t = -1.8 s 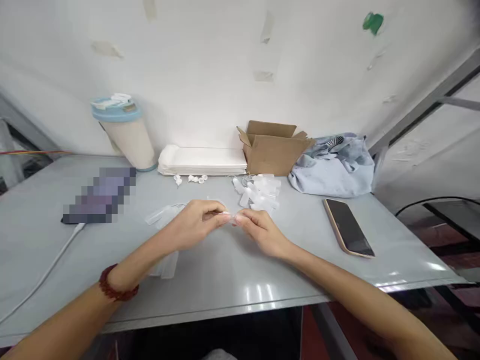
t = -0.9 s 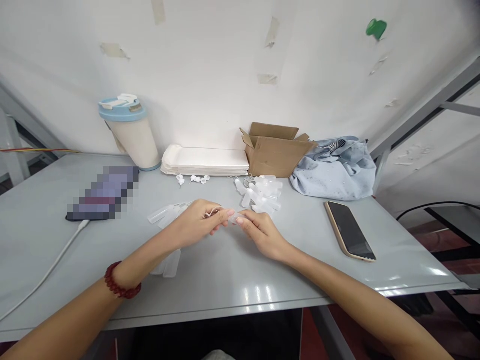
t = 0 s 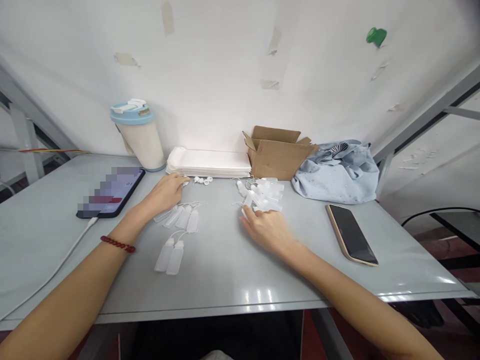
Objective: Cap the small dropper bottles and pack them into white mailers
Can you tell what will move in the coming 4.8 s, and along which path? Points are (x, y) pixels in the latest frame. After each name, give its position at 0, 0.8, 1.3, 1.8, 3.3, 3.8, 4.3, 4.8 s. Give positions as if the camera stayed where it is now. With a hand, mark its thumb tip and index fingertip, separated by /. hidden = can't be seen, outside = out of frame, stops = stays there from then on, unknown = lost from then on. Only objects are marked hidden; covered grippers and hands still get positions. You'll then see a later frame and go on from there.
small translucent dropper bottle: (175, 258) (175, 258) (191, 257) (228, 221) (236, 217) (243, 218) (240, 211) (237, 213)
small white nozzle cap: (185, 182) (206, 191) (207, 190) (214, 195) (228, 211) (232, 210) (229, 208) (227, 208)
left hand: (184, 185)/(192, 184) (209, 195)/(210, 192) (212, 194)/(212, 191) (219, 197)/(219, 200) (232, 210)/(225, 227) (234, 210)/(231, 224) (232, 206)/(224, 223) (233, 210)/(229, 220)
right hand: (244, 218)/(245, 211) (203, 272)/(198, 249) (189, 284)/(193, 264) (226, 238)/(225, 232) (243, 220)/(241, 225) (243, 212)/(245, 214) (235, 214)/(235, 210) (239, 208)/(242, 232)

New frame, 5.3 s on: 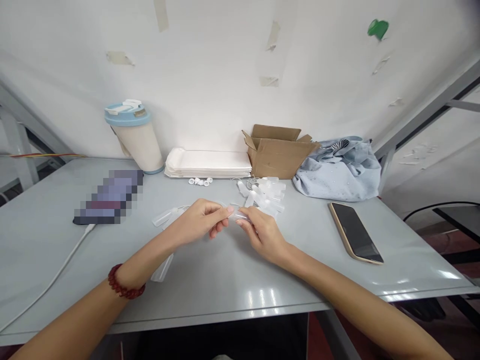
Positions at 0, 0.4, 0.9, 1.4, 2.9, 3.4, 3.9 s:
small translucent dropper bottle: (239, 217) (242, 220) (242, 221) (243, 225) (247, 214) (235, 234) hidden
small white nozzle cap: (230, 213) (232, 216) (235, 219) (234, 221) (238, 213) (231, 232) hidden
right hand: (239, 220)/(235, 219) (242, 208)/(243, 231) (238, 228)/(236, 222) (241, 211)/(249, 235) (247, 212)/(243, 206) (233, 236)/(232, 229) (238, 225)/(231, 220)

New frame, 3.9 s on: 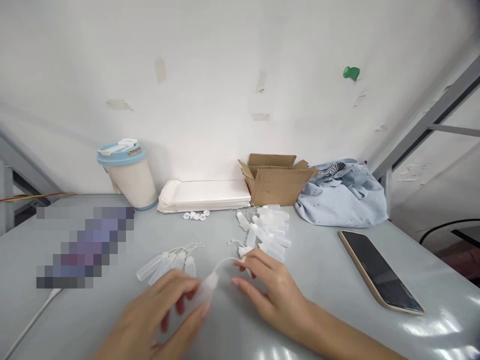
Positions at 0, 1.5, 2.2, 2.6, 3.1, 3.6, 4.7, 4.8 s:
small white nozzle cap: hidden (214, 225) (230, 256) (231, 260) (233, 267) stops
right hand: (240, 275)/(232, 267) (242, 267)/(235, 254) (239, 270)/(230, 256) (240, 271)/(236, 255) (240, 277)/(239, 269) (240, 267)/(241, 266) stops

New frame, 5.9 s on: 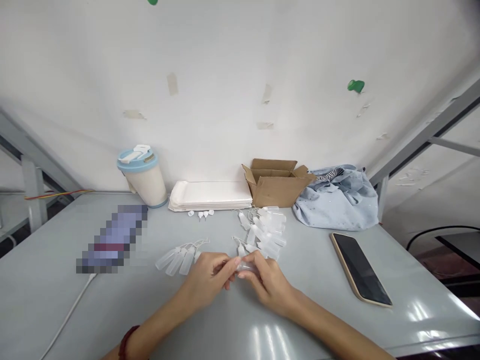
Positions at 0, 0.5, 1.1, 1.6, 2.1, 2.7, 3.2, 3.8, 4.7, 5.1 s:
small translucent dropper bottle: (246, 267) (244, 266) (235, 271) (240, 287) (243, 269) (240, 242) (240, 247) (249, 232) hidden hidden
small translucent dropper bottle: hidden hidden hidden hidden hidden hidden (199, 280) (199, 280) (199, 271) (216, 261)
small white nozzle cap: (238, 264) (239, 263) (230, 276) hidden hidden (233, 244) (233, 248) hidden hidden hidden
left hand: (241, 258)/(232, 284) (239, 260)/(236, 273) (238, 283)/(230, 292) (250, 280)/(237, 300) (246, 259)/(235, 279) (237, 235)/(227, 253) (241, 247)/(234, 252) (192, 223)/(202, 215) (196, 231)/(204, 228) (197, 227)/(204, 218)
right hand: (241, 270)/(241, 268) (242, 255)/(246, 266) (236, 264)/(235, 266) (239, 263)/(240, 271) (241, 259)/(239, 255) (233, 242)/(234, 231) (234, 245)/(239, 247) (249, 233)/(248, 231) (201, 301)/(200, 271) (216, 276)/(216, 262)

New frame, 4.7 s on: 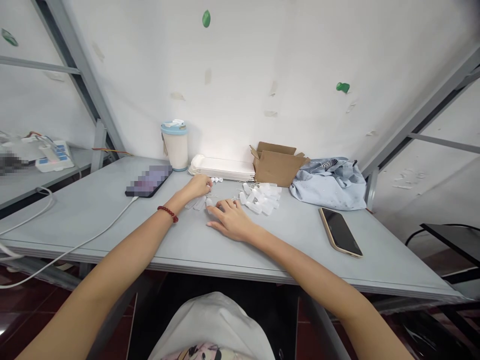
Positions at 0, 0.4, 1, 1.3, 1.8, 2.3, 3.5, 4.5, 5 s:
small translucent dropper bottle: (209, 204) (221, 204) (241, 189) (243, 182) (240, 186) (236, 187) (240, 188) (241, 193) (241, 188)
small white nozzle cap: (210, 184) (212, 181) (219, 181) (225, 185) (230, 182) (230, 184) (232, 185) (234, 190) (233, 186)
left hand: (208, 188)/(213, 189) (209, 184)/(214, 181) (218, 179)/(223, 179) (230, 184)/(228, 187) (230, 178)/(233, 182) (232, 179)/(232, 187) (238, 182)/(232, 185) (240, 188)/(235, 194) (238, 181)/(235, 189)
right hand: (208, 224)/(208, 211) (220, 214)/(221, 209) (240, 192)/(234, 190) (245, 187)/(240, 184) (242, 187)/(239, 184) (243, 185)/(239, 184) (243, 184)/(242, 197) (249, 178)/(244, 201) (239, 188)/(240, 185)

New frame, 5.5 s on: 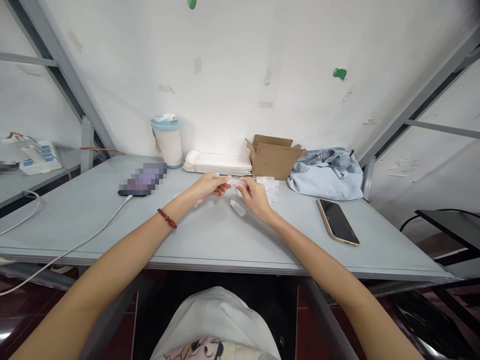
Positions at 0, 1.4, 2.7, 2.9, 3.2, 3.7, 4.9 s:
small translucent dropper bottle: (236, 183) (238, 185) (241, 194) (235, 196) hidden hidden hidden
small translucent dropper bottle: hidden hidden (196, 200) (196, 200) (196, 200) (198, 201) (212, 202)
left hand: (235, 176)/(229, 188) (236, 178)/(230, 189) (203, 178)/(213, 176) (205, 179)/(215, 178) (204, 181)/(212, 180) (204, 182)/(209, 185) (199, 185)/(209, 186)
right hand: (237, 183)/(236, 183) (240, 178)/(241, 187) (238, 194)/(235, 193) (232, 196)/(228, 191) (201, 219)/(197, 203) (194, 227)/(191, 205) (208, 209)/(209, 204)

